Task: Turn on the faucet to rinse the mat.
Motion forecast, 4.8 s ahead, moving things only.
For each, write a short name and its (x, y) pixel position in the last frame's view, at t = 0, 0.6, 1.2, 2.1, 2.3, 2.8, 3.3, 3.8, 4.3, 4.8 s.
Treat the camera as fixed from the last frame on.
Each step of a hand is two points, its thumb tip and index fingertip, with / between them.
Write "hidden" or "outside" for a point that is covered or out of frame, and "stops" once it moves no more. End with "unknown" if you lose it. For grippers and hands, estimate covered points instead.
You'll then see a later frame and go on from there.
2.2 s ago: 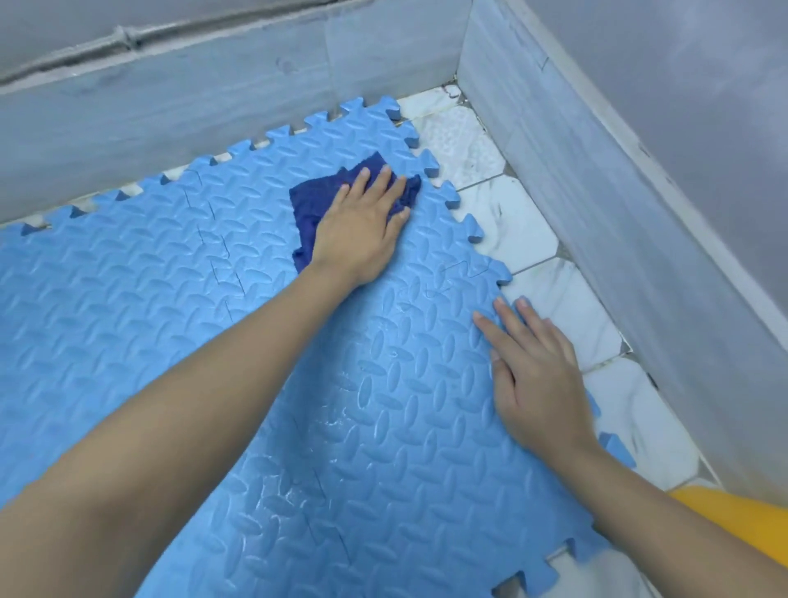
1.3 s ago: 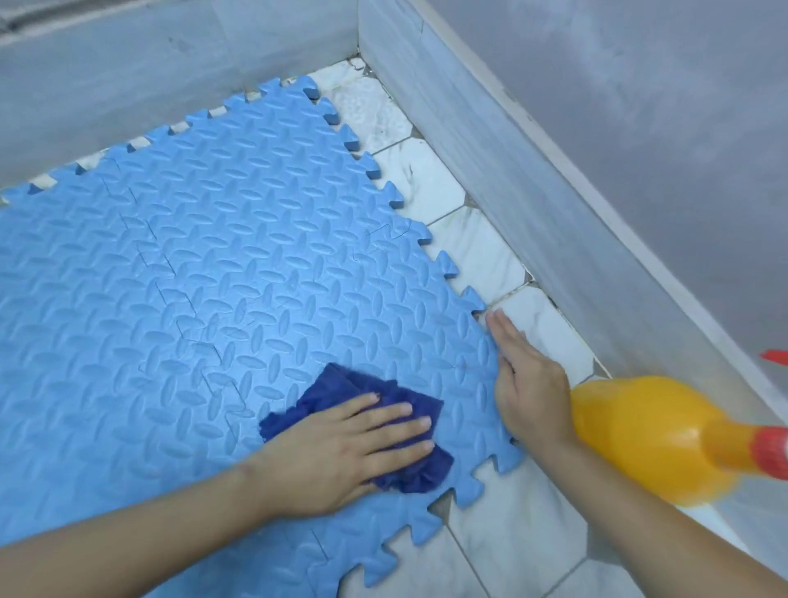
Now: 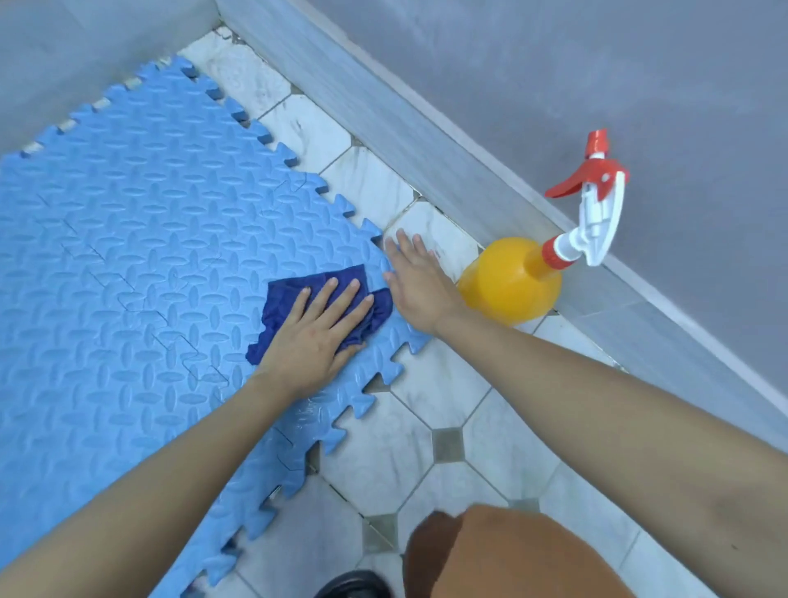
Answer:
blue foam puzzle mat: (129, 302) (129, 302) (129, 302) (129, 302) (152, 313) (46, 314) outside outside outside outside
dark blue cloth: (318, 313) (351, 318) (512, 451) hidden hidden hidden hidden hidden hidden hidden
left hand: (358, 346)/(362, 301) (376, 326)/(384, 289) (537, 422)/(516, 342) outside outside outside unknown
right hand: (390, 269)/(394, 235) (451, 355)/(449, 327) (570, 378)/(594, 343) (225, 221)/(229, 148) (217, 191)/(255, 126) (128, 58)/(190, 73) outside unknown

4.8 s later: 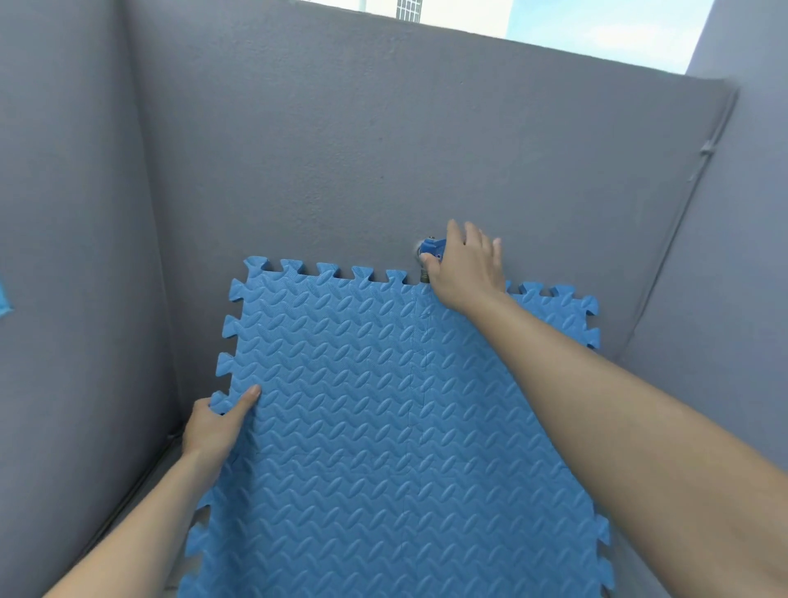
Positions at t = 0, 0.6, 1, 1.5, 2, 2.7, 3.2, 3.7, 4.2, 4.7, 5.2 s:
blue foam puzzle mat: (412, 466) (435, 497) (321, 486) (403, 510) (410, 494) (399, 495) (390, 504) (392, 513) (400, 536) stops
blue faucet lever handle: (437, 248) (458, 250) (458, 250) (458, 250) (458, 250) (458, 250) (458, 250) (458, 250) (458, 250) (450, 244) (449, 242)
left hand: (259, 385)/(222, 398) (283, 396)/(257, 406) (131, 424)/(129, 429) (247, 422)/(238, 432) (254, 396)/(245, 400) (263, 423)/(219, 414) (260, 430)/(241, 384) (264, 444)/(240, 400) (297, 515)/(257, 422) (292, 512)/(242, 417) (289, 514)/(236, 415)
right hand: (429, 249)/(453, 225) (540, 481)/(569, 457) (381, 432)/(417, 403) (513, 403)/(542, 386) (286, 536)/(271, 491) (445, 409)/(467, 377) (431, 370)/(452, 336) outside/(482, 547) (414, 547)/(409, 490) (480, 298)/(479, 231) (484, 328)/(498, 263)

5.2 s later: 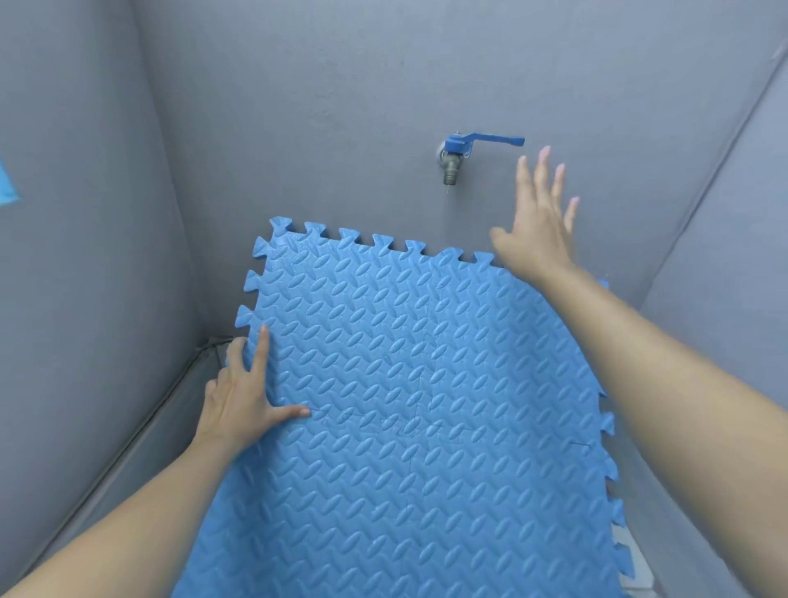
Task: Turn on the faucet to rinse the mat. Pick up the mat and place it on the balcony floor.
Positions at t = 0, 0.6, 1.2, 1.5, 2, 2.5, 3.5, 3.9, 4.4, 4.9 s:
blue foam puzzle mat: (414, 434) (416, 430) (401, 484) (424, 375) outside outside hidden hidden hidden hidden
left hand: (314, 413)/(259, 324) (305, 413)/(246, 315) (257, 436)/(134, 335) (177, 54)/outside unknown
right hand: (510, 237)/(530, 164) (569, 448)/(592, 455) (605, 451)/(655, 456) outside unknown

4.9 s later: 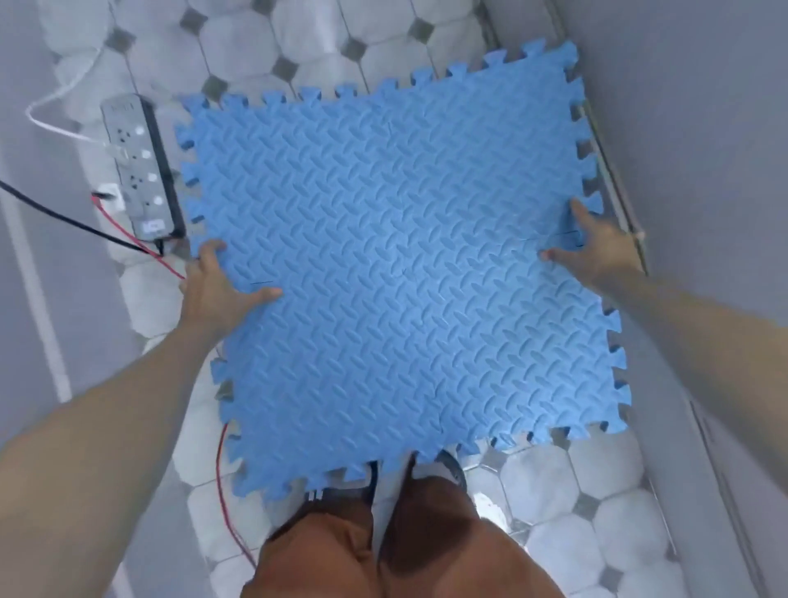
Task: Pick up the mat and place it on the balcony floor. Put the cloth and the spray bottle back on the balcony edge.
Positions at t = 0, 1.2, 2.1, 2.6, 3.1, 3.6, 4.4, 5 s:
blue foam puzzle mat: (406, 271) (369, 305) (369, 305) (369, 305) (369, 305) (369, 305) (369, 305) hidden
left hand: (283, 290)/(225, 249) (341, 231)/(277, 140) unknown
right hand: (540, 250)/(576, 197) (654, 268)/(682, 226) unknown

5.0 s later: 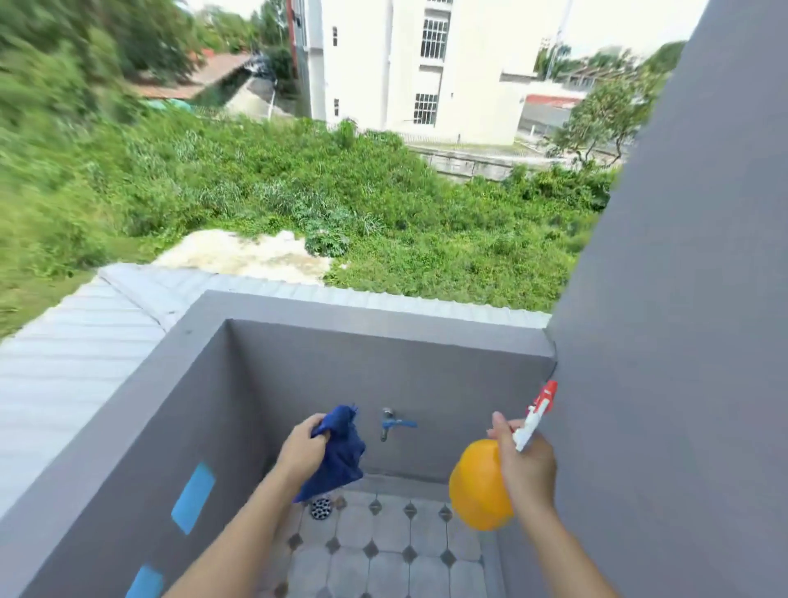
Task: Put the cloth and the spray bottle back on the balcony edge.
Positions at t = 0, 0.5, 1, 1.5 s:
dark blue cloth: (335, 453) (362, 305) (373, 322) (371, 334)
yellow spray bottle: (485, 481) (451, 328) (441, 334) (444, 341)
left hand: (320, 440)/(340, 433) (355, 290)/(367, 279) (361, 302)/(368, 298) (372, 316)/(365, 317)
right hand: (498, 417)/(494, 437) (456, 254)/(457, 267) (438, 257)/(441, 267) (437, 273)/(444, 275)

